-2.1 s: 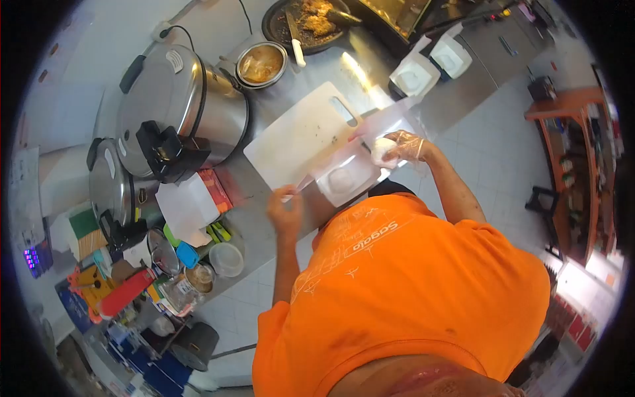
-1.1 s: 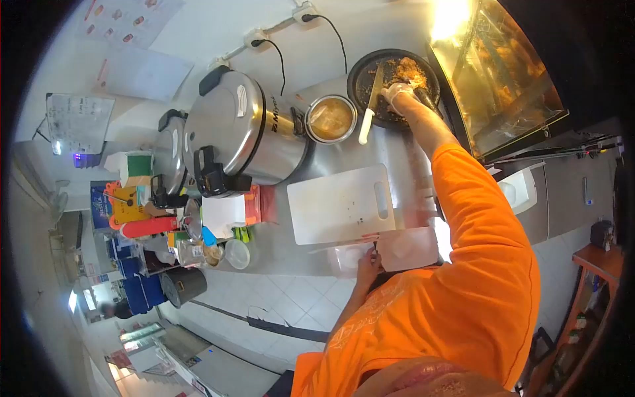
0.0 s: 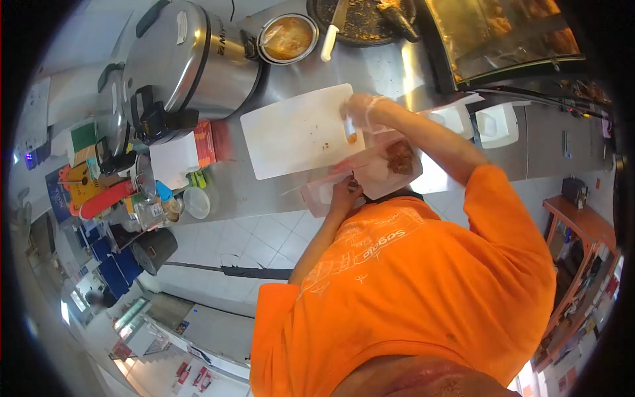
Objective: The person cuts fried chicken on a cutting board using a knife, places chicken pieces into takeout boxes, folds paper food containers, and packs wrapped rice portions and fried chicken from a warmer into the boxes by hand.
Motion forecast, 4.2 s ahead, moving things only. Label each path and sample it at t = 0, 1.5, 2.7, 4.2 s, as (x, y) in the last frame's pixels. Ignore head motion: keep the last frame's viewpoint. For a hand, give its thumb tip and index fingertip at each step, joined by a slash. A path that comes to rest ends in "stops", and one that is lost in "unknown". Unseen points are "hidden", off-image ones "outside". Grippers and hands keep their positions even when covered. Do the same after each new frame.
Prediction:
paper takeout box: (327, 194) (328, 200) (333, 180) (553, 153)
paper takeout box: (387, 167) (390, 167) (386, 191) (598, 191)
smashed fried chicken: hidden outside (590, 139) (590, 139)
left hand: (361, 189)/(356, 179) (361, 189)/(355, 175) (301, 207)/(303, 200) (571, 164)/(565, 161)
right hand: (354, 124)/(349, 118) outside (354, 199)/(358, 189) (586, 185)/(586, 182)

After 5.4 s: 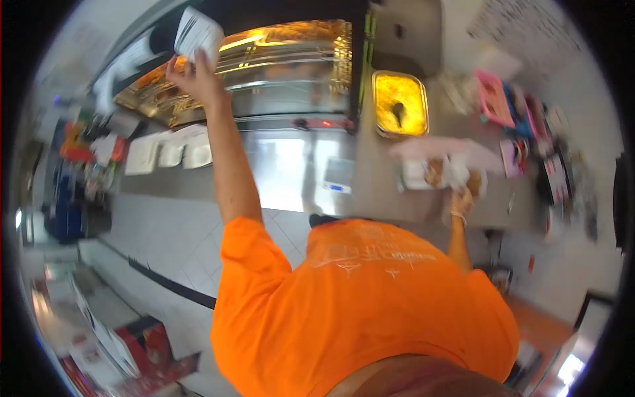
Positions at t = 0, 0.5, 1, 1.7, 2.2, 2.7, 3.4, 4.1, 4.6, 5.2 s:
fried chicken fillet: hidden hidden hidden hidden hidden hidden hidden (160, 84) (131, 158) (140, 154)
paper order slip: (198, 36) (392, 186) (395, 191) stops
left hand: (201, 51)/(175, 59) (395, 196)/(395, 193) (390, 205)/(391, 188) (314, 218)/(325, 217) (94, 324)/(99, 364) (98, 250)/(108, 219) (172, 246)/(178, 252) (158, 213)/(162, 215) (151, 218)/(153, 219) (118, 177)/(118, 177)
right hand: (455, 191)/(463, 185) (464, 251)/(468, 247) (421, 187)/(424, 173) (353, 210)/(356, 195) (204, 224)/(196, 215) (174, 149)/(172, 142) (185, 48)/(193, 42) (139, 98)/(150, 89) (128, 158)/(131, 155) (135, 124)/(139, 118)

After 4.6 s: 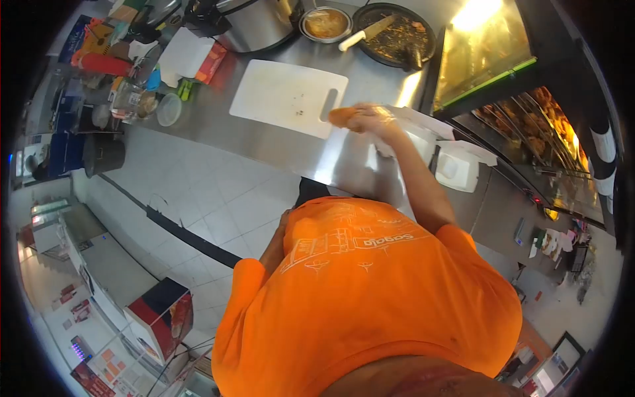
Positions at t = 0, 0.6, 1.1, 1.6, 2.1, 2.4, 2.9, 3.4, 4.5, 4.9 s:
fried chicken fillet: (343, 117) (312, 100) (312, 100) (312, 100) (312, 100) (312, 100) (312, 100) (312, 100) (338, 115) (421, 148)
white-handled knife: (365, 34) (362, 29) (384, 43) (312, 110) (317, 109) (320, 104) (328, 107) (333, 103) (350, 102) (350, 102)
white cutting board: (289, 97) (289, 97) (300, 104) (314, 106) stops
left hand: (294, 207)/(293, 208) (222, 120)/(220, 118) (259, 67)/(247, 69) (318, 73)/(316, 72) (334, 83)/(333, 80) (338, 72)/(339, 70) (350, 77)/(350, 76) (353, 71)/(353, 71) (253, 103)/(259, 109) (295, 111)/(299, 118)
right hand: (353, 120)/(348, 114) (321, 42)/(334, 38) (362, 54)/(371, 55) (309, 119)/(316, 121) (317, 123)/(321, 116) (321, 111)/(325, 108) (331, 111)/(328, 125) (333, 116)/(337, 121) (332, 110)/(333, 107) (429, 147)/(434, 149)

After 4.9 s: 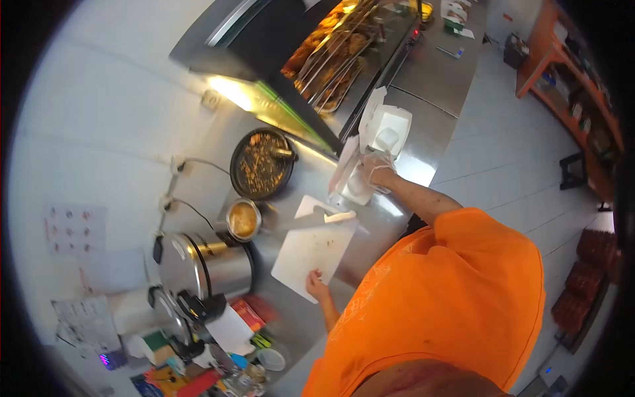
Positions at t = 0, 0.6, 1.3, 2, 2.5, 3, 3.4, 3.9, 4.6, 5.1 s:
fried chicken fillet: hidden hidden (345, 22) (313, 252) (311, 251) (311, 251) (311, 251) (311, 251) (311, 251) (300, 262)
white-handled knife: (319, 219) (319, 219) (319, 219) (319, 219) (312, 258) (313, 260) (310, 257) (311, 245) (310, 240) (308, 222)
left hand: (310, 272)/(318, 270) (346, 264)/(350, 262) (350, 267)/(355, 265) (319, 314)/(325, 311) (282, 266)/(280, 264) (285, 244)/(283, 242) (280, 239)/(281, 237) (282, 226)/(283, 225) (275, 221)/(275, 220) (278, 288)/(278, 287)
right hand: (362, 165)/(366, 158) outside (357, 15)/(360, 10) (307, 238)/(301, 234) (315, 260)/(316, 255) (317, 261)/(318, 257) (319, 257)/(315, 254) (317, 247)/(316, 243) (321, 236)/(323, 232) (296, 269)/(290, 246)

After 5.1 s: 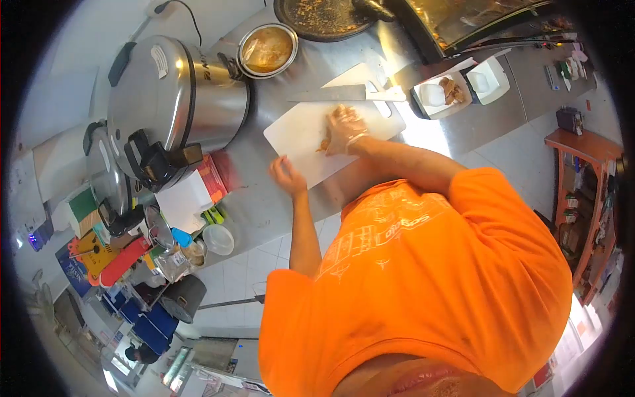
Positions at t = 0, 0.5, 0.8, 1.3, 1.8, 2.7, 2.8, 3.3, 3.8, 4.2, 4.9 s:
paper takeout box: (442, 94) (442, 94) (442, 94) (442, 93) (474, 93) (515, 96) stops
paper takeout box: (487, 79) (487, 79) (487, 79) (489, 80) (513, 91) (539, 93) stops
fried chicken fillet: (329, 137) (332, 129) (398, 123) (491, 74) (538, 93) stops
sliding glass warmer door: (550, 27) (550, 27) (550, 27) (550, 27) (550, 27) (534, 15) (518, 12) (503, 12) (501, 7) stops
left hand: (285, 159)/(283, 158) (313, 185)/(312, 183) (354, 183)/(352, 180) (424, 104)/(413, 102) (467, 100)/(461, 93) unknown
right hand: (326, 145)/(330, 113) (335, 139)/(332, 129) (403, 126)/(405, 120) (513, 76)/(513, 70) (532, 100)/(531, 99) (557, 98)/(557, 91) (562, 101)/(562, 95) (558, 115)/(557, 110) (555, 126)/(554, 120) (559, 139)/(559, 134) (565, 136)/(564, 132)

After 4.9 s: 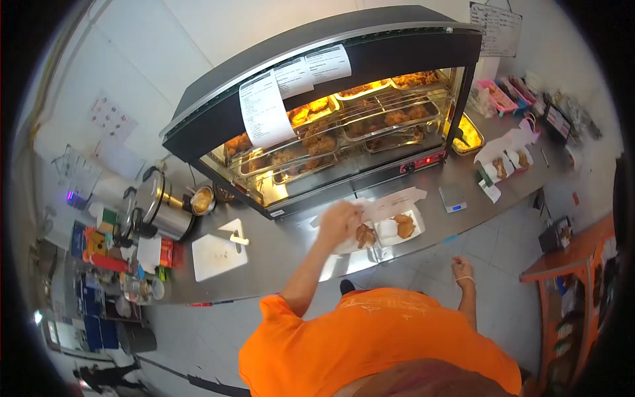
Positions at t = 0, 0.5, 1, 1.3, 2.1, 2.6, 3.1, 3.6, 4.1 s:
long paper order slip: (265, 110) (266, 100) (199, 128) (210, 129) stops
paper order slip: (293, 78) (293, 78) (293, 78) (292, 79) (252, 97) stops
paper order slip: (328, 65) (328, 65) (328, 65) (328, 65) (336, 53) (181, 144) (187, 145) (183, 137) (191, 138)
left hand: (360, 217)/(359, 213) (257, 97)/(255, 80) (238, 112)/(222, 89) (288, 92)/(276, 70) (321, 56)/(295, 39) (170, 151)/(168, 144) (168, 141)/(169, 137) (163, 139)/(163, 135) (169, 147)/(170, 138)
right hand: (454, 264)/(455, 259) (479, 256)/(480, 252) (451, 253)/(450, 249) (426, 242)/(427, 238) (433, 255)/(433, 251) (425, 255)/(426, 251) (401, 253)/(403, 249) (394, 257)/(394, 253) (390, 257)/(392, 252)

